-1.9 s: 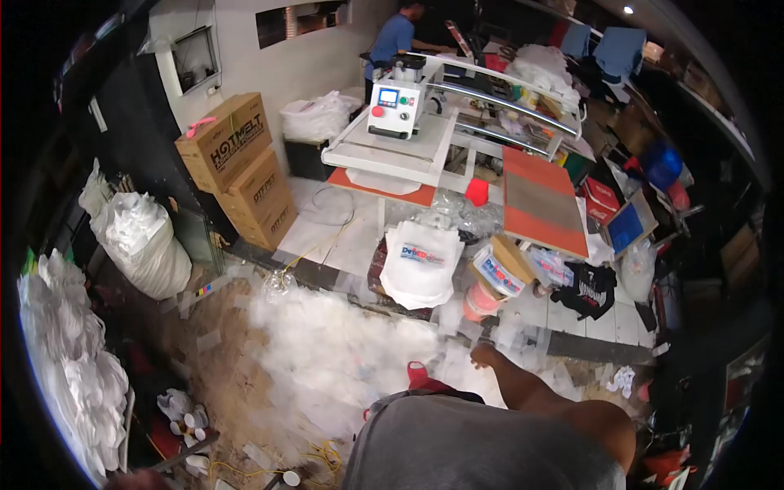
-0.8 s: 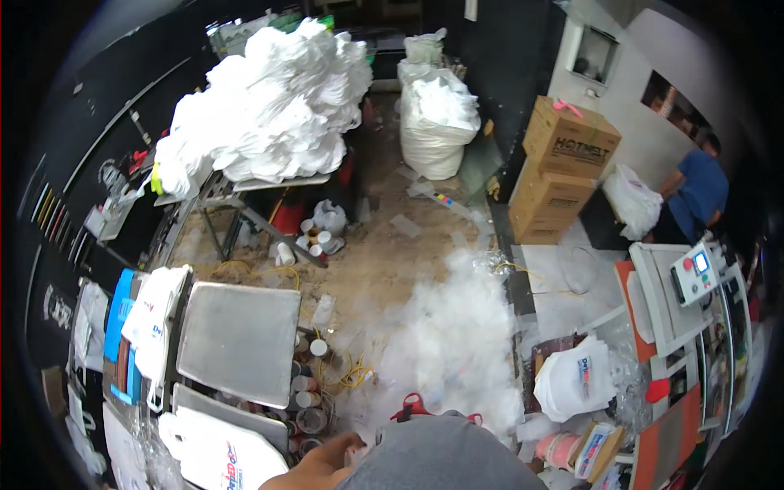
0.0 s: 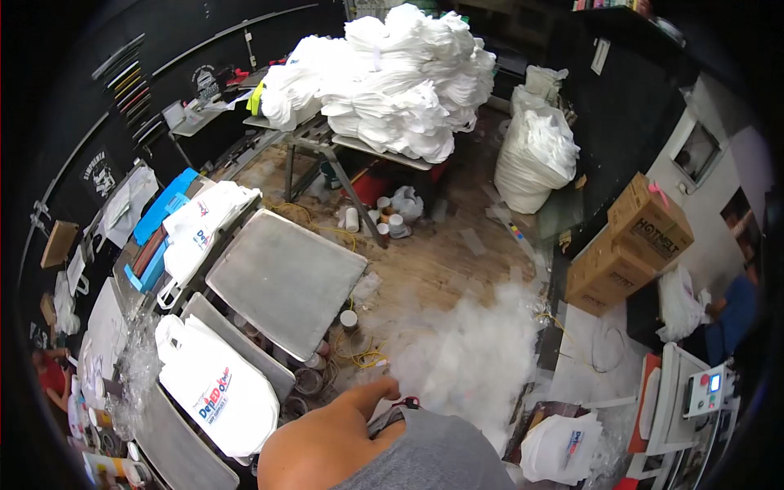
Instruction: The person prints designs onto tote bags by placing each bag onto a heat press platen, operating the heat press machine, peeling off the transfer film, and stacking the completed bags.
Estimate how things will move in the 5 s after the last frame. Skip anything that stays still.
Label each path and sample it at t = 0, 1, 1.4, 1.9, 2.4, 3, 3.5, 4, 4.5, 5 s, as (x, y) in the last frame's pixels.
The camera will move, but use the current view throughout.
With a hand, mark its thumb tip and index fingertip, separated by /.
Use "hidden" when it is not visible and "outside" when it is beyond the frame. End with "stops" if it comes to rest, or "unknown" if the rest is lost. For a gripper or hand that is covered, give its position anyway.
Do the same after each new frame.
translucent transfer film sheet: (573, 443) (573, 443) (573, 443) (573, 443) (573, 443) (573, 443) (573, 443) (573, 445) (573, 446) (549, 451)
left hand: (396, 391)/(389, 391) (392, 384)/(389, 383) (391, 377)/(388, 376) (398, 381)/(394, 380) (396, 382)/(392, 381) (393, 390)/(391, 388) (432, 394)/(428, 396) (485, 442)/(478, 440) (489, 462)/(479, 458) (464, 465)/(453, 463)
right hand: (506, 456)/(504, 458) (504, 460)/(502, 461) (498, 470)/(496, 469) (500, 464)/(498, 463) (505, 457)/(502, 457) (486, 488)/(484, 489) (519, 489)/outside (546, 464)/(547, 472) (546, 470)/(538, 473) (567, 471)/(565, 467)

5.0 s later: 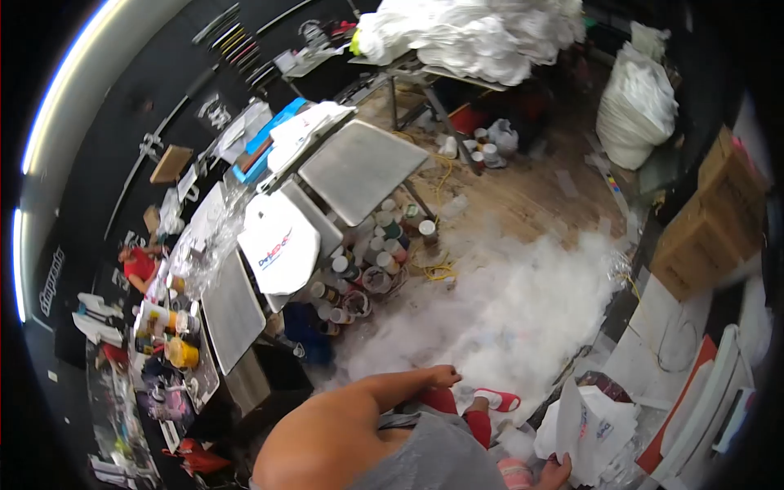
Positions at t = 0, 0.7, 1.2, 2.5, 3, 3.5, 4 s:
white printed tote bag: (576, 431) (421, 370) (404, 383) outside hidden outside hidden
translucent transfer film sheet: (561, 417) (449, 345) hidden outside hidden outside outside
left hand: (461, 376)/(455, 373) (388, 301)/(411, 305) (378, 434)/(400, 428) outside unknown
right hand: (567, 452)/(568, 446) (465, 423)/(478, 410) (415, 415)/(424, 400) outside unknown

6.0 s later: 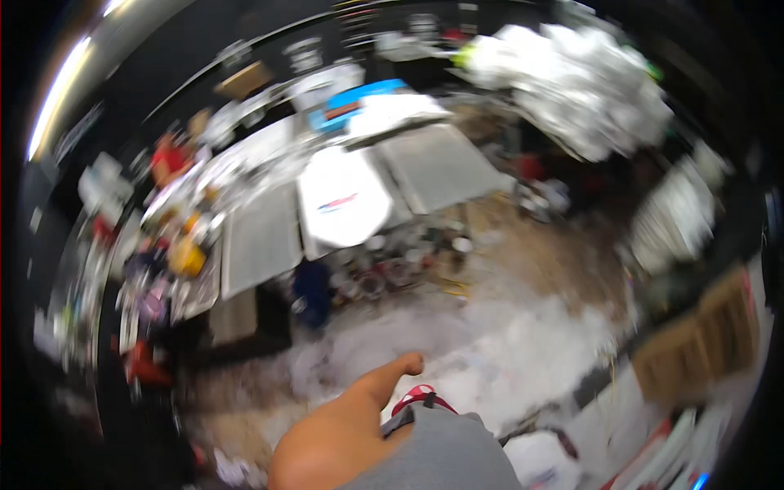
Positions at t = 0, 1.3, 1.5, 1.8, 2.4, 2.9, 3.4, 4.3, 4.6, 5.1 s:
sliding heat press head with control box: (680, 453) (664, 488) outside hidden hidden hidden hidden hidden hidden hidden
translucent transfer film sheet: hidden hidden hidden outside outside outside outside (639, 404) (610, 313) hidden
left hand: (418, 364)/(419, 362) (440, 368)/(443, 364) (427, 361)/(429, 358) (413, 358)/(415, 355) (482, 346)/(483, 345) (588, 348)/(587, 349) (617, 325)/(615, 326) (623, 324)/(622, 326) (622, 330)/(620, 333) (609, 330)/(606, 331)
right hand: (645, 483)/(651, 477) (665, 485)/(666, 485) outside outside unknown

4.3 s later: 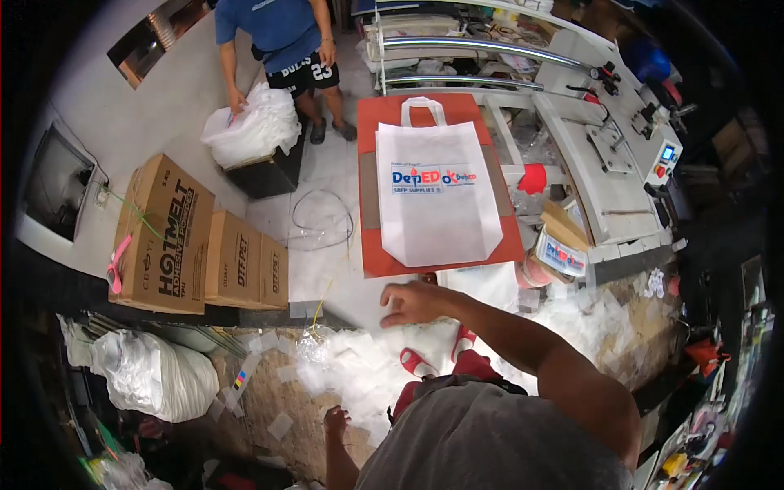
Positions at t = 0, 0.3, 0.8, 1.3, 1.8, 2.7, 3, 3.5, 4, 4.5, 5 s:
white printed tote bag: (481, 284) (481, 284) (481, 284) (489, 263) (497, 270) (594, 297) (571, 154) (443, 183) (441, 175) (457, 184) (457, 184)
translucent transfer film sheet: (358, 300) (348, 423) hidden hidden hidden hidden hidden hidden hidden hidden hidden
left hand: (341, 407)/(339, 403) (338, 396)/(337, 390) (364, 411)/(363, 408) (415, 452)/(410, 453) (444, 398)/(441, 398) (595, 305)/(589, 282) (506, 135)/(475, 87) (397, 180)/(392, 163) (389, 176)/(385, 162) (318, 308)/(317, 309) (389, 393)/(388, 394)
right hand: (388, 320)/(391, 303) (467, 263)/(469, 265) (528, 296)/(535, 297) (511, 284)/(523, 282) (524, 290)/(522, 290) (600, 315)/(596, 301) (609, 163)/(631, 140) (480, 173)/(482, 161) (485, 170)/(488, 157) (650, 196)/(662, 191) (649, 184)/(652, 186)

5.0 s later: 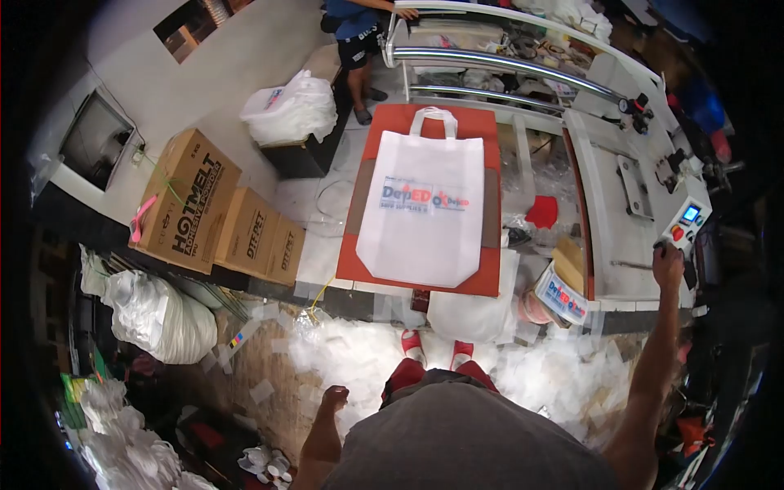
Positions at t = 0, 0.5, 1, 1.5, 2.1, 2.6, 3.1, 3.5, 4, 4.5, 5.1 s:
white printed tote bag: (472, 312) (472, 312) (472, 312) (472, 312) (472, 312) (472, 312) (472, 312) (472, 312) (468, 287) (481, 318) (534, 422)
sliding heat press head with control box: (649, 208) (596, 188) (477, 170) (412, 171) stops
translucent transfer film sheet: hidden hidden (624, 221) (624, 221) (624, 221) (614, 220) (592, 376) hidden hidden hidden hidden
left hand: (347, 387)/(346, 387) (371, 382)/(370, 382) (408, 434)/(412, 434) (432, 476)/(434, 473) (462, 452)/(465, 452) (521, 416)/(513, 415) (518, 430)/(513, 428) (508, 482)/(511, 480) outside (510, 477)/(514, 474) (501, 434)/(482, 422)
right hand: (662, 246)/(665, 249) (605, 245)/(613, 245) (492, 238)/(499, 233) (454, 256)/(451, 227) (652, 259)/(652, 255) (644, 217)/(646, 215) (631, 357)/(622, 351) (542, 335)/(546, 330) (490, 308)/(501, 302) (504, 313)/(501, 307) (577, 397)/(565, 383)

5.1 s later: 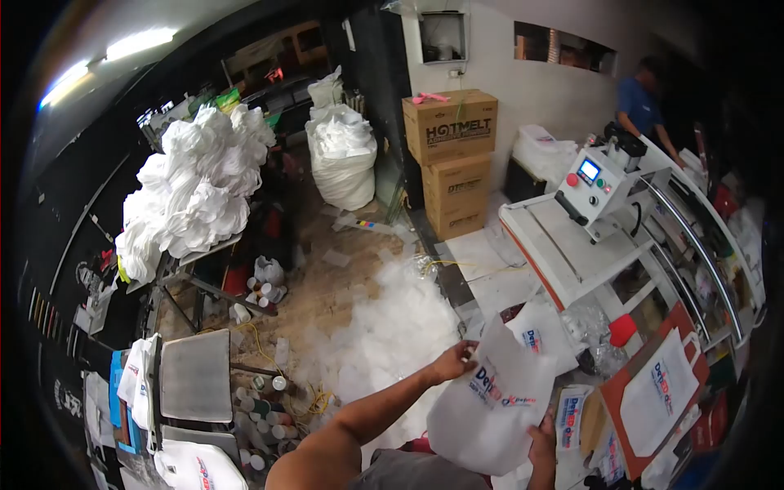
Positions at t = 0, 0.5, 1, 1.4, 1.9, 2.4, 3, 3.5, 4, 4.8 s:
white printed tote bag: (492, 398) (582, 380) (652, 418) (738, 372) (664, 395) (674, 387) (674, 387) (674, 387) (674, 387) hidden
sliding heat press head with control box: (586, 214) (586, 214) (586, 214) (586, 214) (586, 214) (586, 214) (581, 209) (608, 238) (669, 322) (690, 349)
left hand: (477, 361)/(478, 344) (558, 372)/(582, 333) (648, 374)/(657, 363) (742, 328)/(750, 323) (660, 358)/(666, 351) (651, 363)/(651, 358) (413, 412)/(410, 415) (385, 418)/(385, 420) (420, 377)/(422, 378) (386, 302)/(385, 303)
right hand: (529, 429)/(536, 407) (594, 406)/(599, 385) (674, 438)/(683, 427) unknown

